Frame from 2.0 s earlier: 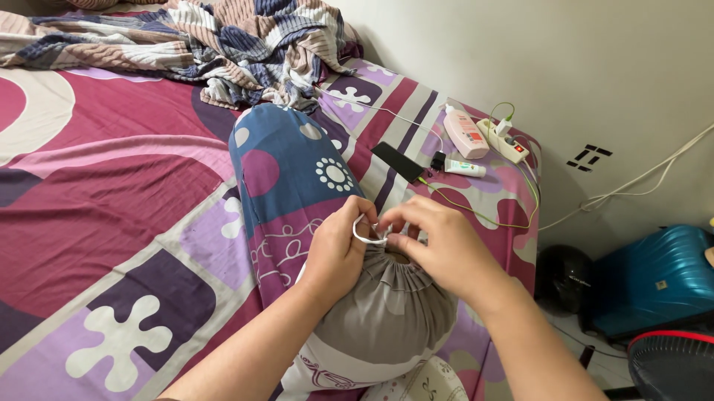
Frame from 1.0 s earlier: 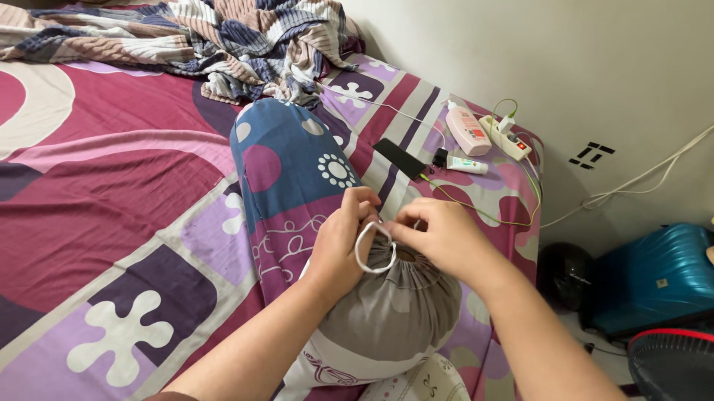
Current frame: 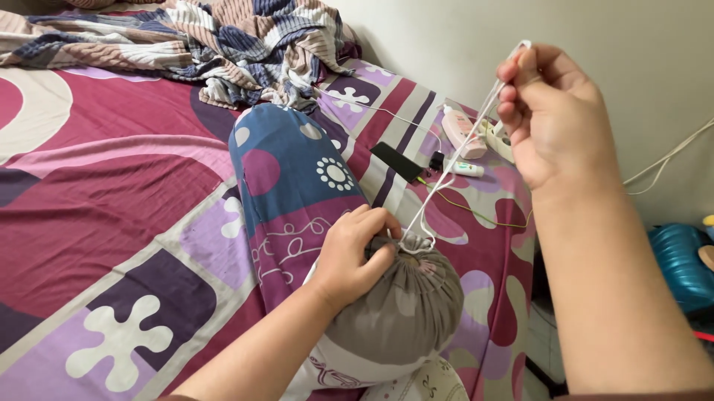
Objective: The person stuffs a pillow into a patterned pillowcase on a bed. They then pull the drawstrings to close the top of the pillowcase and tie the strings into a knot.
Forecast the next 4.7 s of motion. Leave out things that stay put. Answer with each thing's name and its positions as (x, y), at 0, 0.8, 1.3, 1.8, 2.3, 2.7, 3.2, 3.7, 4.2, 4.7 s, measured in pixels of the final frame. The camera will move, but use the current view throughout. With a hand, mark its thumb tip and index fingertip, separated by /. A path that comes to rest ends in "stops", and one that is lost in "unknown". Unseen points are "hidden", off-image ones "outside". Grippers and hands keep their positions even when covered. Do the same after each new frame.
bolster pillow in patterned drawstring pillowcase: (324, 256) (323, 258) (330, 264) (374, 285) (397, 260) (380, 275) (315, 235) (310, 221) (332, 105) outside
left hand: (389, 250)/(392, 236) (403, 247)/(395, 229) (438, 289)/(442, 276) (495, 216)/(459, 214) (482, 65)/(435, 92) (513, 173)/(514, 171) (274, 189)/(228, 170) (279, 180)/(242, 189) outside outside
right hand: (524, 54)/(518, 59) (425, 240)/(411, 209) (450, 214)/(438, 197) (580, 213)/(580, 188) (640, 241)/(628, 243) (689, 229)/(668, 250) (354, 195)/(365, 173) (352, 201)/(368, 205) (392, 80)/(405, 93) outside

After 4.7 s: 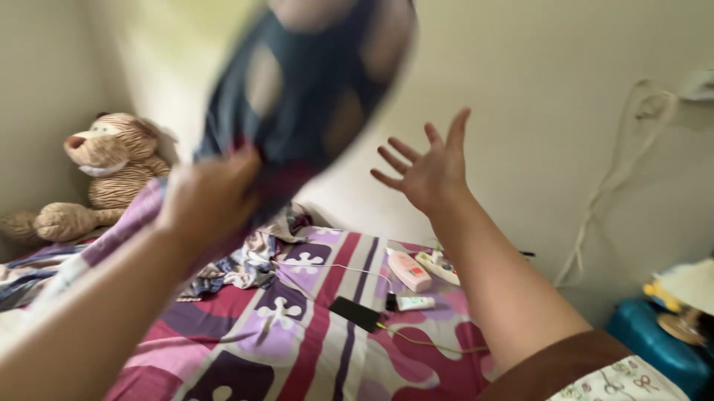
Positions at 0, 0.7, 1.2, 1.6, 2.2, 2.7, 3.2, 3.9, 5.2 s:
bolster pillow in patterned drawstring pillowcase: (251, 150) (417, 396) outside outside outside outside outside outside outside
left hand: (260, 191)/(251, 163) outside (363, 334)/(349, 312) (356, 361)/(354, 323) (405, 339)/(410, 345) (405, 325)/(412, 335) (440, 352)/(442, 347) (466, 362)/(461, 356) (465, 356)/(459, 349)
right hand: (469, 114)/(427, 127) (428, 268)/(429, 276) (355, 297)/(357, 310) (374, 297)/(366, 316) (426, 365)/(442, 358) (425, 319)/(434, 325) (454, 340)/(443, 343) (484, 377)/(487, 366) (494, 342)/(481, 336)

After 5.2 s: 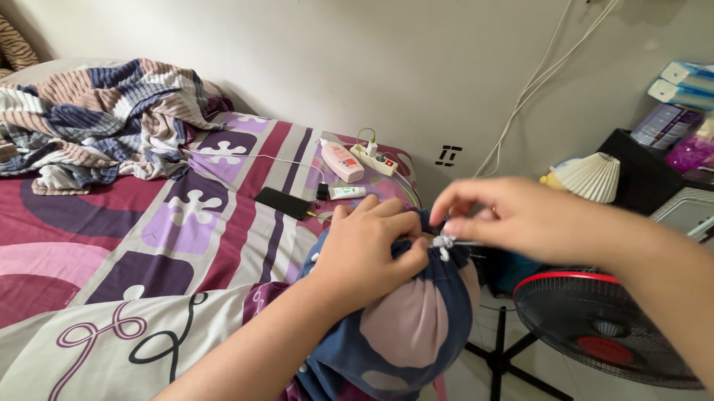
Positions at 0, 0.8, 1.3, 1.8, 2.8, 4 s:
right hand: (453, 233)/(437, 228) (494, 200)/(471, 209) (454, 239)/(452, 229) (501, 163)/(491, 160) (434, 238)/(443, 231) (449, 221)/(448, 209)

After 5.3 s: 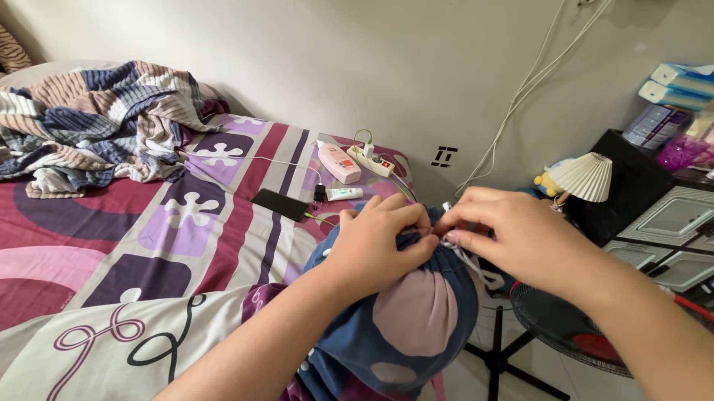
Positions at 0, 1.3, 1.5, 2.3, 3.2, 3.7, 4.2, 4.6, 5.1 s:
bolster pillow in patterned drawstring pillowcase: (346, 332) (348, 340) (351, 341) (344, 347) (343, 339) (345, 339) (342, 339) (345, 339) (348, 339)
left hand: (432, 249)/(417, 241) (447, 269)/(442, 258) (451, 268)/(445, 255) (451, 268)/(445, 255) (443, 256)/(435, 243) stops
right hand: (452, 240)/(443, 228) (475, 232)/(473, 218) (460, 259)/(467, 247) (469, 257)/(477, 254) (474, 220)/(467, 229) (457, 244)/(458, 231) (457, 231)/(470, 231) (464, 234)/(455, 240) (477, 239)/(479, 233)

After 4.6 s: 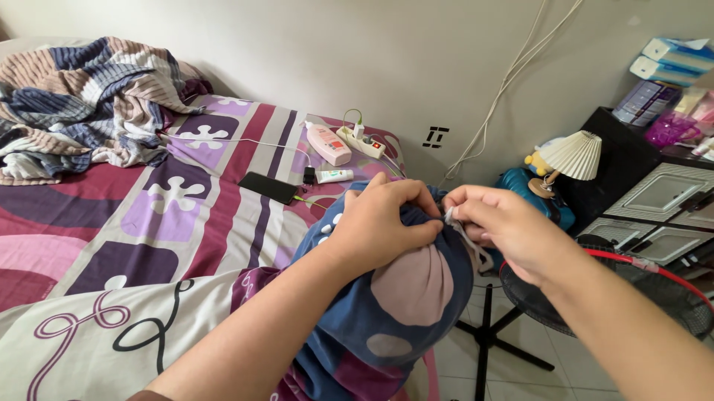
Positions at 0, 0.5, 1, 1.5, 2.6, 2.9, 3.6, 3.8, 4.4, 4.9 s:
right hand: (456, 210)/(447, 218) (469, 215)/(471, 210) (453, 220)/(446, 222) (470, 204)/(475, 222) (454, 209)/(441, 216) (475, 215)/(464, 223) (473, 209)/(475, 205) (456, 222)/(460, 212) (474, 194)/(471, 203) (471, 188)/(467, 196)

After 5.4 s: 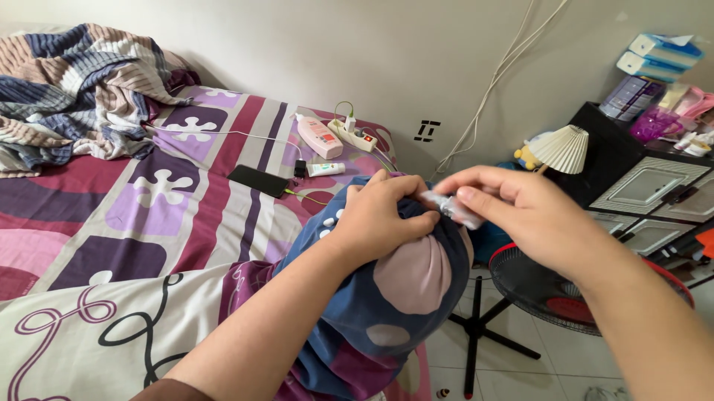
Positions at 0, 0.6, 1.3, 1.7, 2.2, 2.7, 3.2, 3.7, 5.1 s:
right hand: (465, 197)/(443, 199) (454, 207)/(461, 193) (465, 190)/(451, 169) (450, 201)/(455, 195) (486, 182)/(497, 179) (452, 211)/(464, 208) (643, 118)/(627, 147) (655, 141)/(663, 142) (454, 215)/(466, 210)

